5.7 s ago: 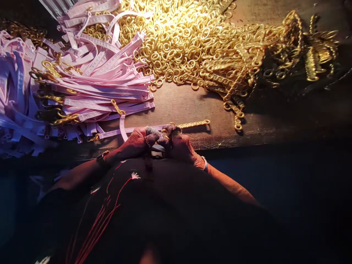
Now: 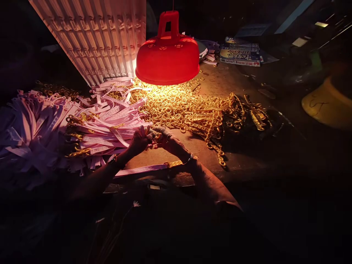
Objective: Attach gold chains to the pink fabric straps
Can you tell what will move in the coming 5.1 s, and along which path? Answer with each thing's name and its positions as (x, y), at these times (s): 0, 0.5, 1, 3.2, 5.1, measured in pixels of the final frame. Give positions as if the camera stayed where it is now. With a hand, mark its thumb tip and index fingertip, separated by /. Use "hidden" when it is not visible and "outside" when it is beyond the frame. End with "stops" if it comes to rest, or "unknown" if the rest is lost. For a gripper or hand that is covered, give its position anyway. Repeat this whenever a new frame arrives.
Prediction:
gold chain piece: (150, 136) (152, 134) (146, 136) (155, 143) (156, 140)
right hand: (159, 128)/(152, 134) (153, 131)/(157, 136) (155, 120)/(155, 125) (156, 138)/(161, 144) (156, 132)/(160, 139)

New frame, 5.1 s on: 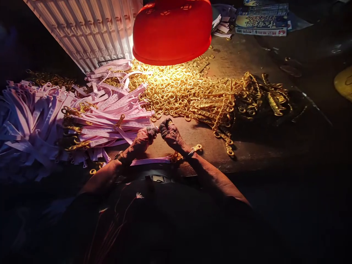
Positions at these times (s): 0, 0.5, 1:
gold chain piece: (158, 130) (154, 128) (158, 162)
right hand: (158, 122)/(162, 129) (153, 130)/(155, 127) (155, 168)/(158, 161)

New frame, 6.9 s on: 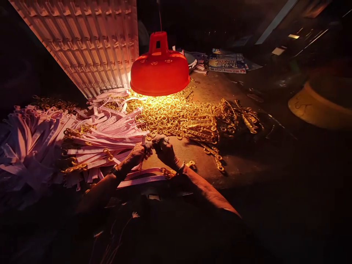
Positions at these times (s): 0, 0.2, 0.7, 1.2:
left hand: (155, 146)/(151, 149) (153, 139)/(152, 142) (157, 141)/(152, 143) (159, 144)/(154, 147)
right hand: (153, 143)/(156, 145) (163, 129)/(164, 132) (155, 136)/(158, 140) (153, 136)/(157, 140)

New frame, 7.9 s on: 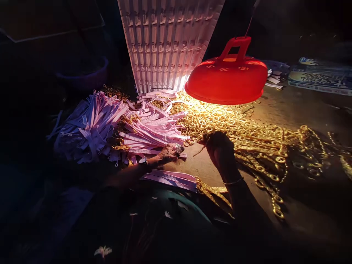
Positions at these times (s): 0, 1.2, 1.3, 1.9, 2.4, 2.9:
gold chain piece: (200, 149) (180, 149) (180, 150) (180, 169) (178, 186) (176, 188)
right hand: (209, 131)/(207, 138) (181, 145)/(183, 148) (179, 144)/(182, 147) (178, 176)/(179, 170) (174, 187)/(178, 183) (173, 195)/(178, 196)

